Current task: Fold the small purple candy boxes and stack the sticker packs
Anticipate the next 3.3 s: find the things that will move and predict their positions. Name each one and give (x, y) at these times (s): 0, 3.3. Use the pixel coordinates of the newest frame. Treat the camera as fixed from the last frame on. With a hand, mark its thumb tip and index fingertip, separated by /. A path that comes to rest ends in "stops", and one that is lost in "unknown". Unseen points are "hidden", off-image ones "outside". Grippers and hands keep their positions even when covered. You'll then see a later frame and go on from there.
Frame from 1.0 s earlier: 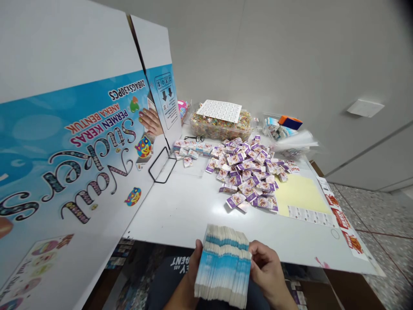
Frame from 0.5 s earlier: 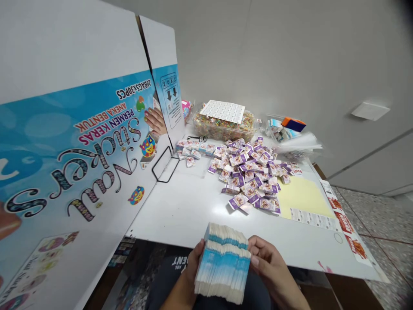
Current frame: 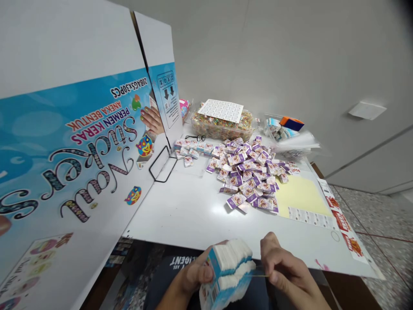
stack of flat blue cartons: (227, 272) (232, 238)
left hand: (211, 276)/(235, 251) (221, 226)/(228, 223)
right hand: (272, 273)/(269, 282) (269, 284)/(264, 263)

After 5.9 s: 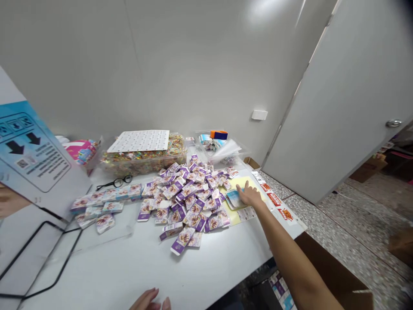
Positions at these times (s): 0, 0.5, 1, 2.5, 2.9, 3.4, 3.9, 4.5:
small blue and white candy box: hidden hidden (255, 185) outside outside outside outside outside
right hand: (237, 187)/(244, 183) (252, 194)/(254, 193) (257, 189)/(255, 188) outside outside outside outside outside

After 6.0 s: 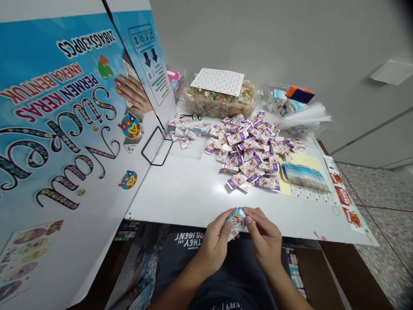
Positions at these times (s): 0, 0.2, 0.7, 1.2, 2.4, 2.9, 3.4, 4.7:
small blue and white candy box: (236, 222) (236, 223) (235, 229) (227, 233) (211, 195) (210, 135) (219, 128) hidden
left hand: (231, 220)/(238, 210) (229, 222)/(236, 211) (228, 233)/(233, 215) (221, 238)/(227, 220) (209, 191)/(204, 199) (222, 130)/(214, 125) (213, 183)/(213, 183) (216, 182)/(217, 182)
right hand: (246, 218)/(241, 213) (245, 223)/(242, 210) (243, 230)/(241, 217) (235, 233)/(229, 223) (263, 213)/(263, 208) (260, 215)/(262, 207) (262, 214)/(261, 209) (319, 179)/(323, 182)

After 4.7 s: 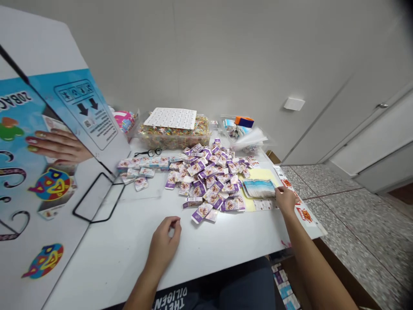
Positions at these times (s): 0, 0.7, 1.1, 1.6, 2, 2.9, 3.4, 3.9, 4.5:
small blue and white candy box: hidden (277, 187) (278, 186) (291, 192) (207, 257) (206, 284) (194, 284) (205, 254) (203, 253)
left hand: (179, 222)/(181, 220) (178, 223)/(181, 223) (178, 223)/(181, 223) (180, 227)/(183, 226) (214, 268)/(214, 233) (204, 264)/(211, 267) (198, 267)/(206, 272) (200, 253)/(204, 246) (196, 254)/(201, 240)
right hand: (274, 188)/(278, 189) (279, 186)/(282, 192) (283, 186)/(284, 190) (294, 186)/(293, 188) (222, 287)/(219, 279) (210, 277)/(199, 267) (199, 297)/(194, 273) (212, 254)/(213, 233) (212, 243)/(209, 237)

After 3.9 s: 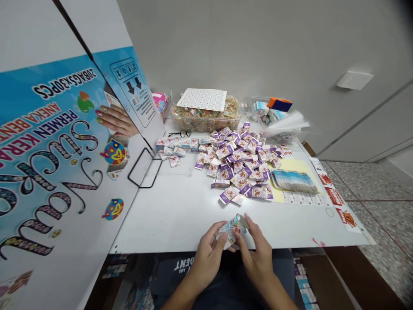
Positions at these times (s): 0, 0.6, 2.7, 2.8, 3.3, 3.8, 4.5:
stack of flat blue cartons: (294, 182) (294, 182) (290, 179) (289, 179) (286, 179) (291, 181) (291, 181)
small blue and white candy box: (232, 232) (230, 231) (200, 153) stops
small blue and white candy box: hidden hidden hidden hidden hidden (305, 178) (247, 211)
left hand: (230, 230)/(231, 225) (225, 230)/(229, 219) (202, 203)/(202, 200) (202, 202)/(202, 199) (203, 202)/(203, 199) (204, 203)/(204, 201) (239, 232)/(243, 232)
right hand: (240, 233)/(243, 215) (241, 223)/(236, 218) (300, 176)/(309, 177) (300, 176)/(307, 178) (290, 175)/(301, 177) (304, 177)/(306, 182) (254, 226)/(249, 220)

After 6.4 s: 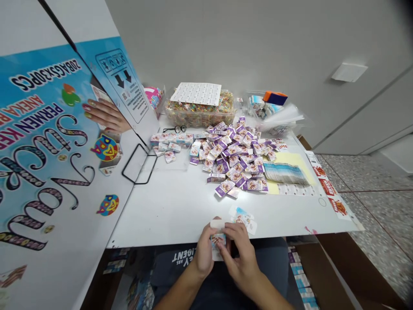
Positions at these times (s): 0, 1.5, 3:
small blue and white candy box: (218, 240) (211, 221) hidden
small blue and white candy box: (243, 220) (231, 222) (222, 220)
left hand: (219, 226)/(222, 228) (215, 214)/(210, 212) (227, 215)/(230, 221)
right hand: (223, 244)/(221, 230) (237, 221)/(231, 217) (232, 226)/(230, 218)

